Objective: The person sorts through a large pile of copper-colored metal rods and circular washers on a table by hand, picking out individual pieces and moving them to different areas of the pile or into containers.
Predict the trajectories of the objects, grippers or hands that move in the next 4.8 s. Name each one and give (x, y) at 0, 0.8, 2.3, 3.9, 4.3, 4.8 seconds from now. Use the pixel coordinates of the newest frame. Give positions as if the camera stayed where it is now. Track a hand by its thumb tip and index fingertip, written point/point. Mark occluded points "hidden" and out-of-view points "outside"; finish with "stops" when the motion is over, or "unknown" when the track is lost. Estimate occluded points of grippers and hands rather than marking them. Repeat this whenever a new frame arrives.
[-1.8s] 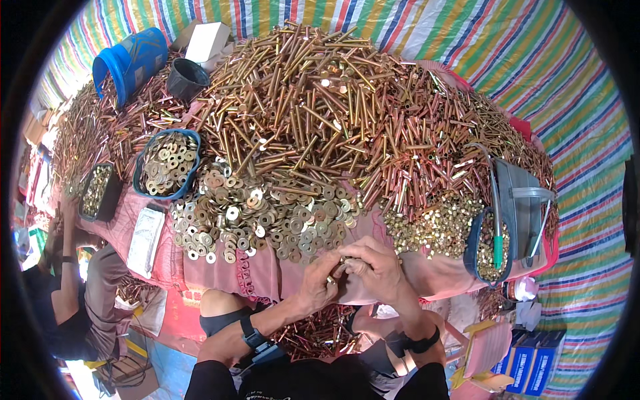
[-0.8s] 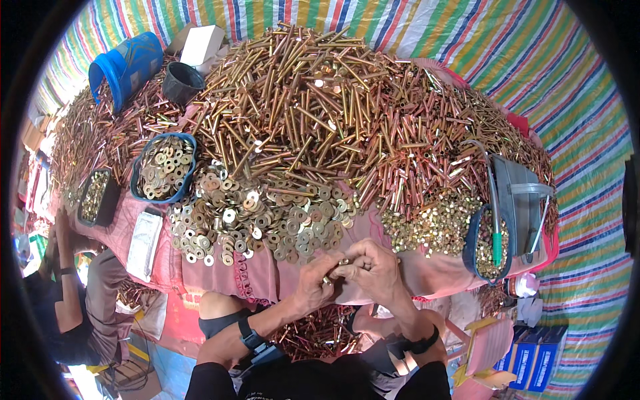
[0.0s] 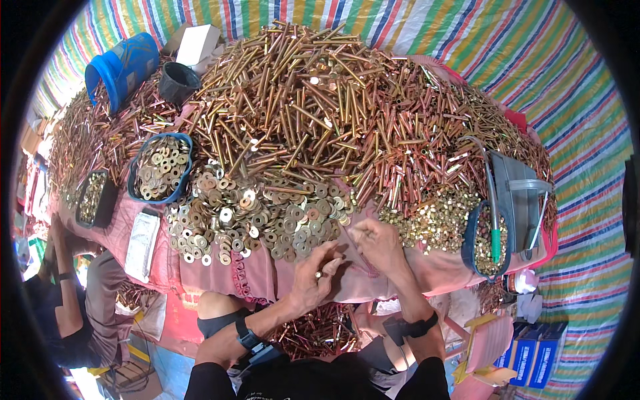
copper-colored sleeved anchor bolt: (318, 275) (334, 264) (338, 261) (335, 259) (330, 255) (335, 253)
right hand: (352, 233)/(352, 233) (346, 206)/(348, 205) (370, 193)/(373, 199) (369, 209)/(371, 204) (366, 214)/(366, 206) (366, 219)/(364, 214)

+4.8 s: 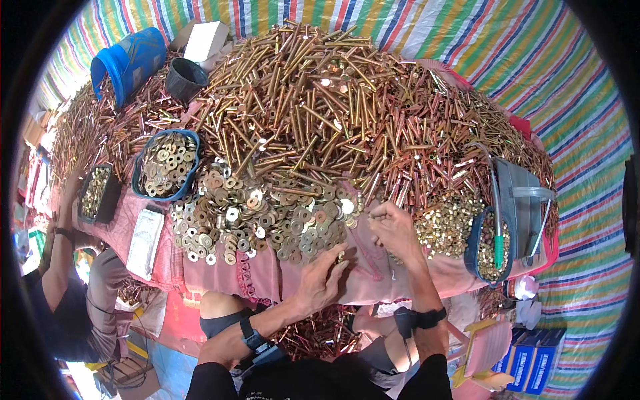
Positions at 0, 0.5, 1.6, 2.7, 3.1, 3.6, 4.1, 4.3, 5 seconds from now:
small brass nut: hidden (350, 252) (351, 260) (349, 264) (350, 264) (349, 266) hidden hidden hidden
copper-colored sleeved anchor bolt: (341, 255) (343, 257) (345, 263) (344, 267) (344, 267) (343, 269) (353, 308) hidden hidden
left hand: (343, 264)/(344, 245) (343, 264)/(345, 244) (342, 268)/(345, 257) (341, 273)/(345, 262) (341, 274)/(346, 262) (342, 272)/(344, 264) (353, 297)/(345, 285) (352, 301)/(345, 294) (312, 252)/(308, 229)
right hand: (372, 222)/(370, 217) (352, 255)/(346, 243) (340, 266)/(346, 253) (337, 271)/(351, 261) (340, 272)/(348, 258) (341, 274)/(350, 257) (349, 224)/(353, 221) (337, 207)/(339, 199) (317, 233)/(325, 229)

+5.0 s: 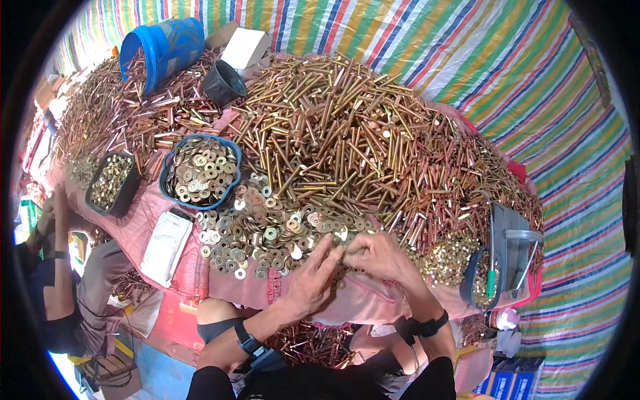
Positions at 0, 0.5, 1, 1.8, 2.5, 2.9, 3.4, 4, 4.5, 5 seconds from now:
bunch of copper-colored bolts: hidden (329, 263) (325, 254) (331, 267) (331, 269) (333, 272) stops
left hand: (341, 275)/(343, 255) (336, 268)/(334, 267) (332, 260)/(338, 263) (336, 260)/(343, 258) (334, 260)/(340, 256) (336, 262)/(340, 263) (338, 263)/(340, 266) stops
right hand: (348, 258)/(353, 256) (349, 210)/(355, 195) (360, 228)/(359, 219) (369, 251)/(361, 239) (353, 242)/(356, 235) (335, 213)/(360, 211) (321, 226)/(351, 207) (321, 225)/(342, 209) (322, 223)/(341, 215) (320, 226)/(340, 219)

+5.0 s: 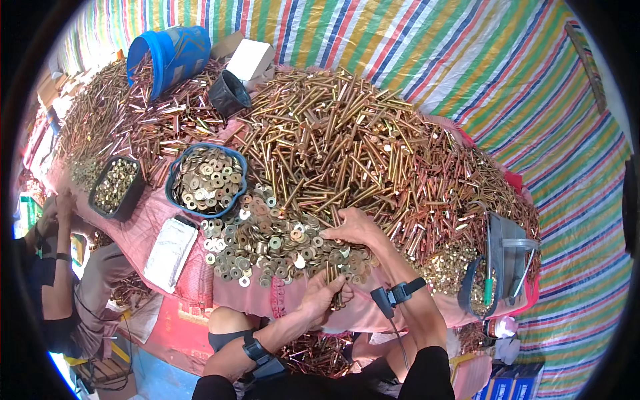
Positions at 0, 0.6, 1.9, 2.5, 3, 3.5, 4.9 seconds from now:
bunch of copper-colored bolts: (335, 285) (336, 283) (340, 284) (349, 293) (341, 288) stops
left hand: (341, 276)/(342, 277) (343, 276)/(345, 277) (353, 275)/(356, 273) (365, 290)/(364, 290) (354, 277)/(356, 277) (356, 282)/(357, 283) (353, 277)/(353, 277)
right hand: (322, 236)/(341, 229) (327, 237)/(334, 237) (360, 287)/(355, 283) (349, 248)/(347, 238) (366, 250)/(366, 245) (351, 240)/(352, 238) (342, 239)/(347, 237)

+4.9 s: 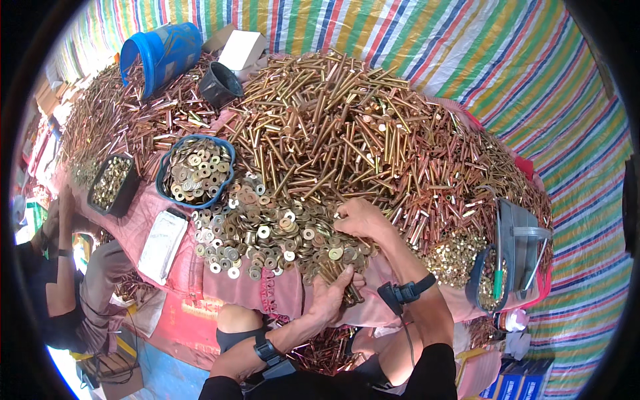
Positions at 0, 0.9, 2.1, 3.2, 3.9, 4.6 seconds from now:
bunch of copper-colored bolts: (340, 278) (340, 279) (340, 280) (339, 275) (352, 285) (346, 278)
left hand: (351, 268)/(351, 268) (352, 268)/(352, 270) (352, 268)/(352, 267) (354, 270)/(351, 261) (370, 286)/(368, 282) (365, 278)/(361, 275)
right hand: (338, 228)/(344, 225) (332, 240)/(335, 229) (382, 208)/(383, 204) (363, 256)/(364, 252) (344, 218)/(336, 213) (361, 213)/(356, 201)

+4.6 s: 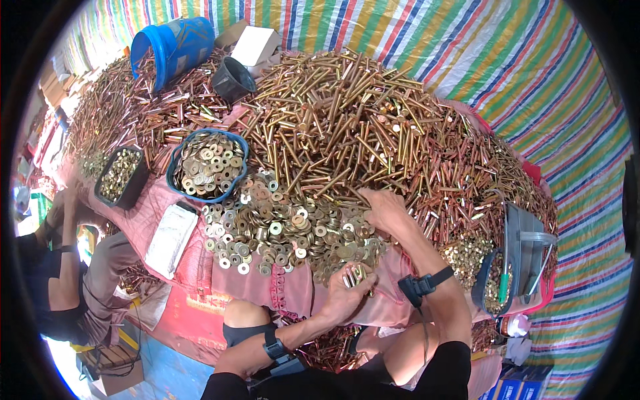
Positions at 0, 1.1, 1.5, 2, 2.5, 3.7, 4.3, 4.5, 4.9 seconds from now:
bunch of copper-colored bolts: (355, 277) (356, 276) (357, 275) (359, 278) (365, 272) (374, 291) (373, 285) stops
flat metal washer: hidden hidden hidden hidden hidden hidden (391, 247) (395, 250) (393, 283)
left hand: (374, 277)/(371, 274) (373, 275)/(370, 272) (372, 275)/(370, 272) (375, 278)/(373, 272) (380, 281)/(377, 256) (376, 299)/(386, 284) (378, 294)/(386, 282) stops
right hand: (372, 213)/(367, 200) (374, 210)/(371, 199) (394, 205)/(396, 198) (386, 274)/(388, 257) (379, 282)/(382, 253) (390, 245)/(390, 238) (396, 245)/(396, 244) (400, 251)/(400, 252) (401, 280)/(401, 277)

